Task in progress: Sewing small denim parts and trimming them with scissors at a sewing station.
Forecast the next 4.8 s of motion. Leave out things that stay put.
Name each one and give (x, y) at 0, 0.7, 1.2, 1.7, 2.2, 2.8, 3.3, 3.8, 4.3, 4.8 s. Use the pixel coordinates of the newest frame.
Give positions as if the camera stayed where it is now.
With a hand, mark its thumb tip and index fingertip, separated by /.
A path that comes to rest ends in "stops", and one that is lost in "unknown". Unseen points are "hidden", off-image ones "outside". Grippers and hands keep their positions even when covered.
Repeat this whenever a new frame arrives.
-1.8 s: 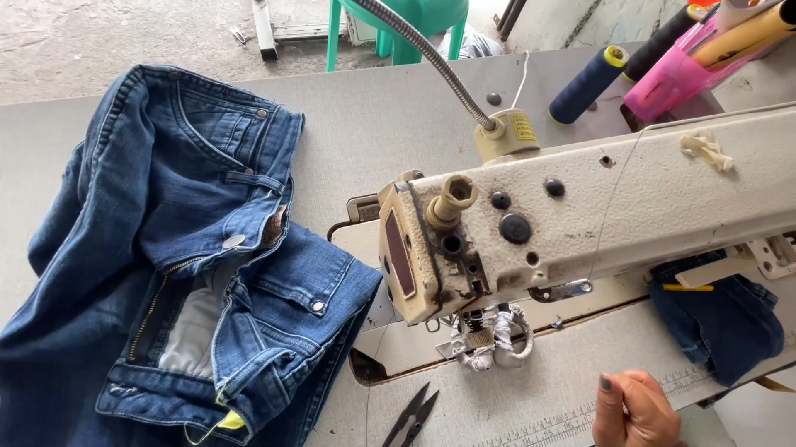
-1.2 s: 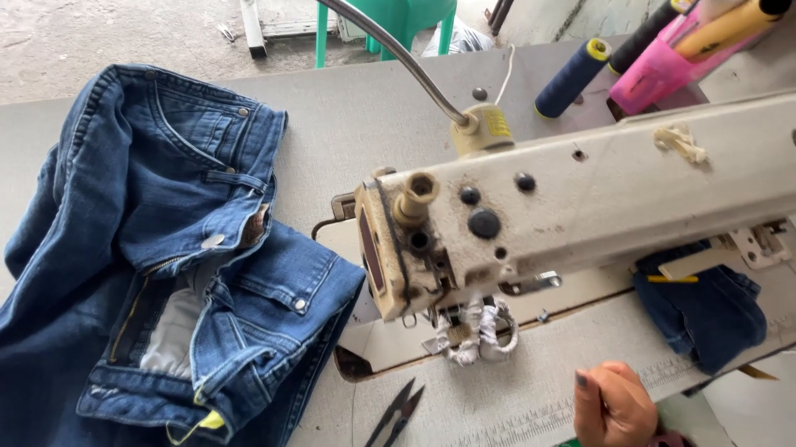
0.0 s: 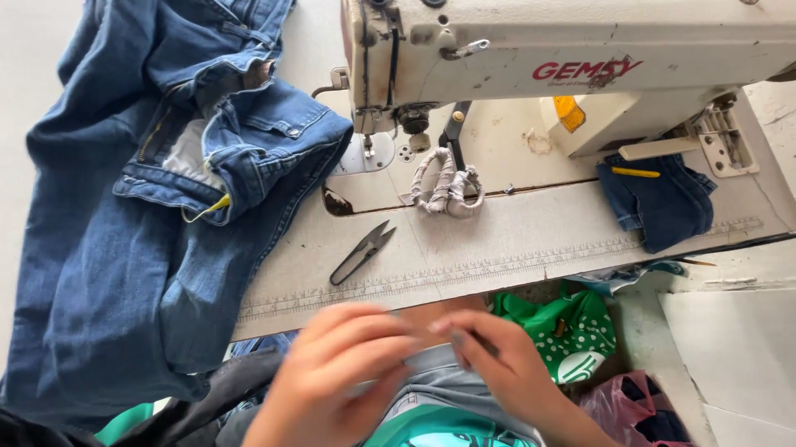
large black scissors with cloth-wrapped handles: (450, 147) (450, 147) (450, 147) (450, 147) (450, 147) (450, 147) (450, 147) (411, 157) (404, 151) (404, 151)
thin dark sewing thread: (435, 292) (486, 312) (470, 312) (473, 327) (453, 325) (442, 318) (419, 280) (369, 213) (379, 194) (384, 197)
left hand: (394, 361)/(404, 346) (478, 319)/(490, 315) (462, 315)/(466, 312) (462, 321)/(462, 327) (443, 315)/(458, 311) (416, 312)/(428, 266) (396, 279)/(406, 281) (353, 149)/(353, 158) stops
right hand: (459, 328)/(431, 326) (503, 324)/(492, 311) (486, 323)/(478, 307) (484, 330)/(479, 318) (451, 332)/(461, 317) (444, 323)/(445, 311) (419, 271)/(419, 264) (408, 195)/(401, 177) (389, 145)/(409, 140) (379, 152)/(373, 147)

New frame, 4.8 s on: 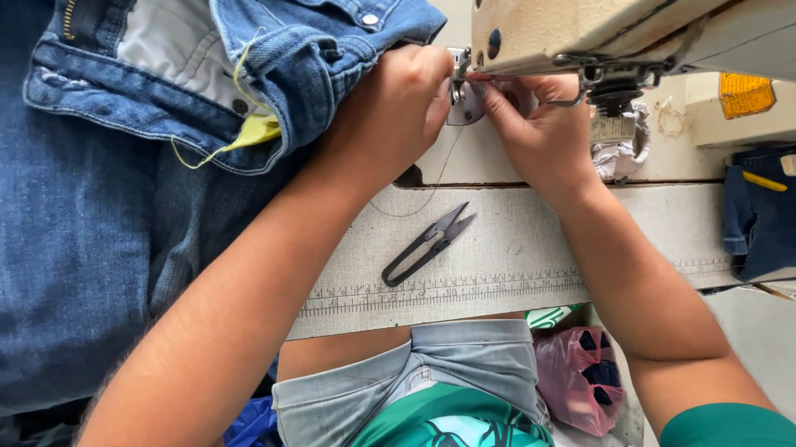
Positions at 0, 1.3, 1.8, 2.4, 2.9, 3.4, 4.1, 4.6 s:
thin dark sewing thread: (451, 147) (451, 148) (450, 148) (448, 147) (450, 145) (442, 143) (469, 100) (478, 110)
left hand: (441, 79)/(435, 89) (456, 85)/(444, 94) (451, 83)/(448, 87) (457, 80)/(446, 87) (454, 88)/(430, 113) (455, 87)/(449, 95) (461, 102)/(456, 118) (470, 112)/(462, 124)
right hand: (475, 85)/(468, 75) (478, 84)/(471, 77) (477, 84)/(471, 75) (470, 90)/(469, 78) (471, 82)/(470, 78) (467, 100)/(470, 90) (477, 120)/(483, 107) (479, 117)/(481, 116)

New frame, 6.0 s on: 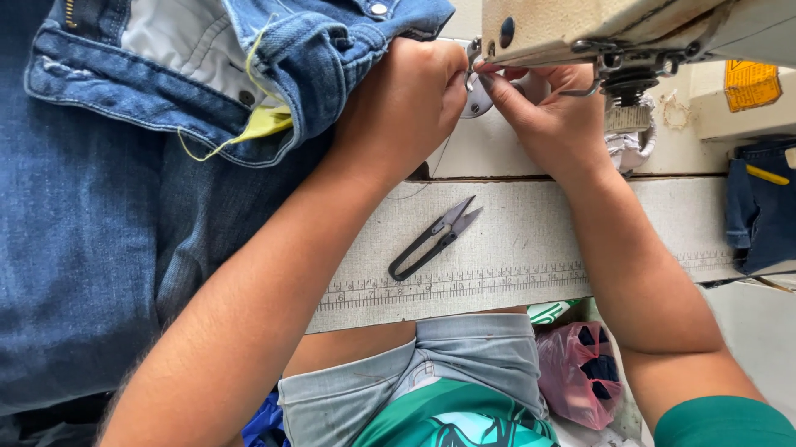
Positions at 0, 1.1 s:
left hand: (456, 70)/(429, 96) (425, 81)/(475, 56)
right hand: (483, 71)/(480, 66) (531, 424)/(525, 415)

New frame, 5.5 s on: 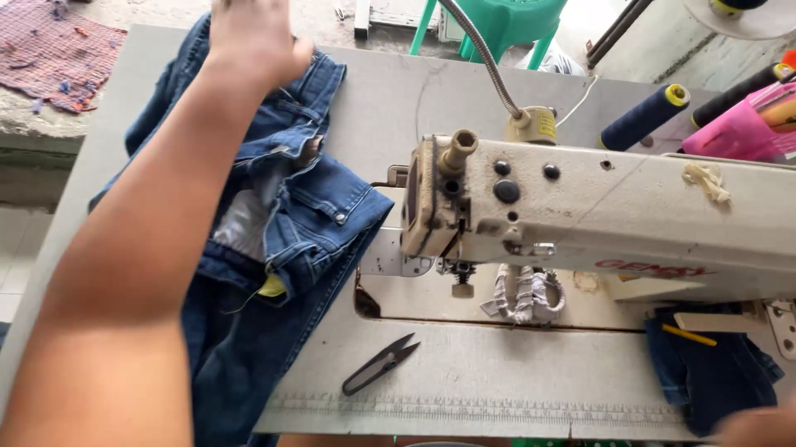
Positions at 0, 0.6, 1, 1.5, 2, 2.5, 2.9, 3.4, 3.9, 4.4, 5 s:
large black scissors with cloth-wrapped handles: (529, 276) (529, 276) (529, 276) (529, 276) (511, 243) (459, 311) (390, 391) (319, 389) (285, 430) outside (267, 314)
small black thread snips: (379, 364) (379, 364) (396, 326) (348, 302) (341, 317) stops
cut-off denim hem piece: (715, 370) (715, 370) (696, 358) outside outside (513, 392) (512, 298) (473, 338) (445, 360) (432, 350) (420, 350)
cut-off denim hem piece: hidden hidden hidden hidden hidden (559, 349) (480, 330) (541, 277) stops
thin yellow stick tool: (689, 335) (689, 335) (689, 335) (788, 332) (708, 323) stops
left hand: (301, 30)/(286, 26) (412, 386)/(412, 346) (400, 342)/(415, 322) (356, 317)/(362, 287) (532, 285)/(514, 275) (448, 366)/(420, 376) outside outside outside outside (217, 411)/(200, 405)

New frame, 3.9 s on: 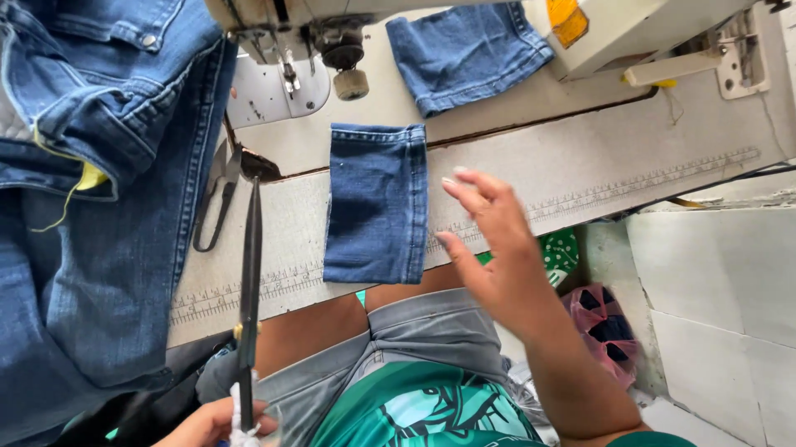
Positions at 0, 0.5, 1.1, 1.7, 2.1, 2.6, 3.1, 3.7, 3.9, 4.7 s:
large black scissors with cloth-wrapped handles: (246, 333) (304, 337) (135, 221) (164, 217) stops
cut-off denim hem piece: (376, 204) (357, 197) (344, 203) (341, 210) (341, 211) (341, 205) (340, 208) (331, 212) (330, 213) (331, 220)
left hand: (245, 433)/(258, 416) (301, 435)/(306, 395) (127, 345)/(95, 347) (393, 257)/(381, 248) (375, 261)/(372, 249) (353, 250)/(353, 242) (373, 265)/(368, 255) (367, 264)/(363, 259) (365, 271)/(362, 268) (348, 317)/(352, 306)
right hand: (441, 235)/(450, 174) (393, 275)/(404, 173) (402, 261)/(391, 239) (384, 307)/(390, 275) (389, 304)/(382, 269) (389, 298)/(384, 260) (397, 277)/(397, 230) (402, 186)/(386, 176) (411, 189)/(396, 184) (377, 220)/(392, 185)

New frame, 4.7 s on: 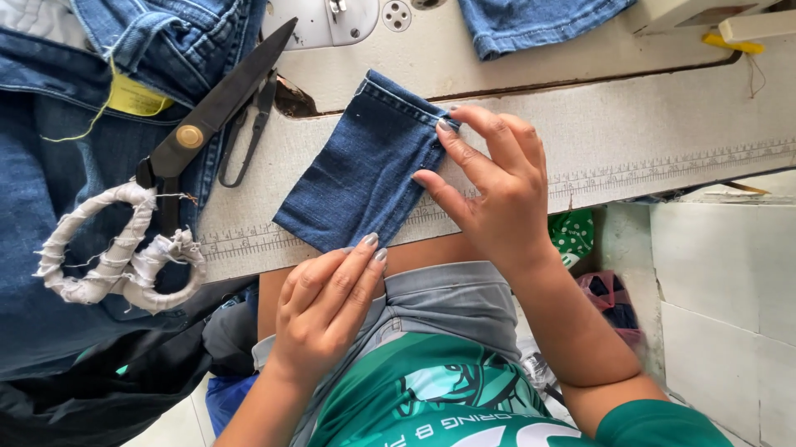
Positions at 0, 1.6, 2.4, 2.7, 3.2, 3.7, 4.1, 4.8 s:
large black scissors with cloth-wrapped handles: (185, 142) (149, 223) (268, 335) (304, 368) (308, 362) (310, 363) (317, 364) (314, 358)
cut-off denim hem piece: (367, 164) (374, 182) (362, 183) (361, 192) (364, 199) (360, 210) (354, 208) (361, 206)
left hand: (377, 272)/(381, 261) (134, 370)/(121, 313) unknown
right hand: (415, 170)/(437, 132) (431, 287)/(424, 286) (381, 269)/(383, 278) (378, 281)/(381, 285) (378, 287)/(375, 278) (370, 298)/(370, 287) (377, 292)/(375, 286) (375, 287)/(375, 278)

